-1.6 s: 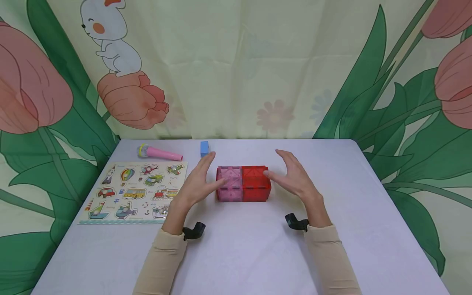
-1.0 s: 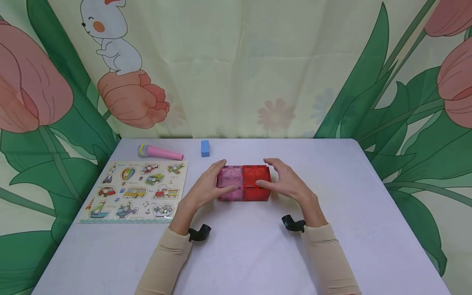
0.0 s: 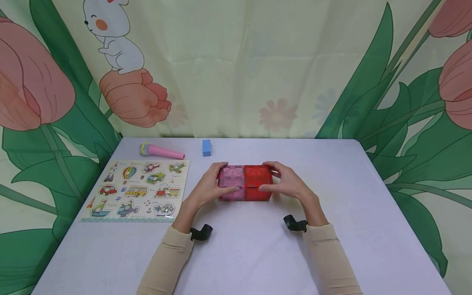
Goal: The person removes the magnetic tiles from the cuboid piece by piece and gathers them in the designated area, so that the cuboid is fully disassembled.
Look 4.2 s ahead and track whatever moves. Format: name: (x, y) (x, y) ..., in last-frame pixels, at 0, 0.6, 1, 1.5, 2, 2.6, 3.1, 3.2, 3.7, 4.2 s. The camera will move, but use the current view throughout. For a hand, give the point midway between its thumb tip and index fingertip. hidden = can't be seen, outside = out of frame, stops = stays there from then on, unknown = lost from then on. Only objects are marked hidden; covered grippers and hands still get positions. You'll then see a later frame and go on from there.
red square magnetic tile: (257, 176) (257, 176) (257, 174) (257, 172) (261, 167) (274, 154) (278, 151) stops
right hand: (264, 175) (263, 175) (263, 176) (264, 173) (269, 164) (283, 149) (289, 148) (289, 149) stops

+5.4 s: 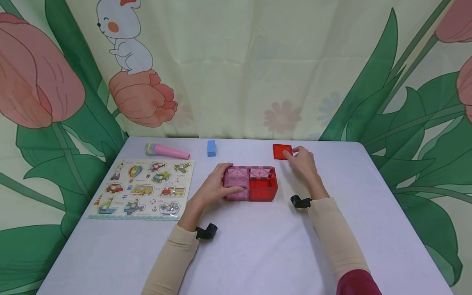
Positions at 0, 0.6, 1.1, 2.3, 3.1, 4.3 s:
red square magnetic tile: (275, 182) (275, 182) (275, 182) (275, 183) (278, 184) (285, 177)
right hand: (292, 153) (283, 155) (275, 164) (278, 172) (284, 180) (297, 176)

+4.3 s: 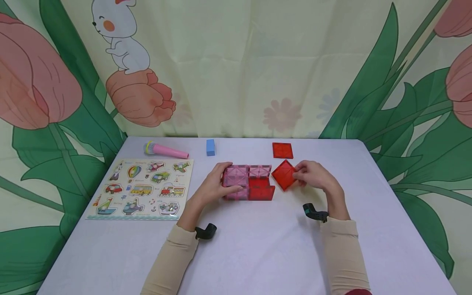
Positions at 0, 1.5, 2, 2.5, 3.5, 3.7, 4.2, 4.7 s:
red square magnetic tile: (285, 175) (309, 152) stops
right hand: (297, 174) (321, 152) (319, 155) (319, 156) (313, 151) (309, 150) (297, 153) (282, 166)

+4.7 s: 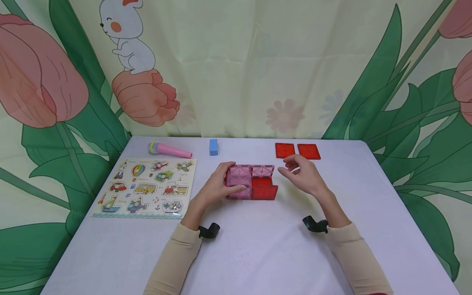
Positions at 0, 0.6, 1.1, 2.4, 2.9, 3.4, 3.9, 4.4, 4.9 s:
red square magnetic tile: (264, 193) (264, 193) (265, 193) (270, 196) (276, 187) (286, 176) (296, 167) (324, 150) (335, 148)
right hand: (285, 166) (270, 185) (273, 194) (281, 199) (287, 188) (296, 177) (309, 164) (336, 149) (349, 147)

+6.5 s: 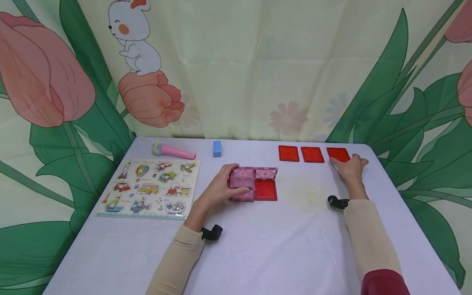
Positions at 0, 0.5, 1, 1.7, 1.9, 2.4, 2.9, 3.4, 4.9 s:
right hand: (348, 157) (346, 157) (339, 152) (323, 145) (319, 146) (303, 148) (287, 154) (271, 165) (273, 171)

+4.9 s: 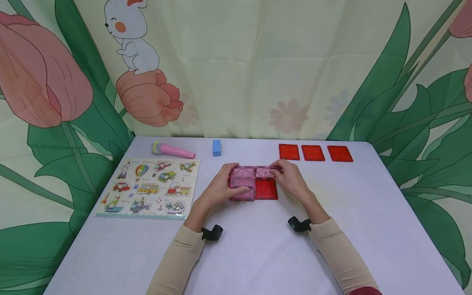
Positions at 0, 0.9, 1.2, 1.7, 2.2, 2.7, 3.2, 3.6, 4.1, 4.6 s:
pink square magnetic tile: (266, 172) (273, 164) (279, 164) (291, 168) (292, 172) stops
right hand: (273, 170) (282, 163) (287, 161) (299, 158) (302, 163) (301, 167) (299, 169) (299, 164) (290, 165) (286, 168)

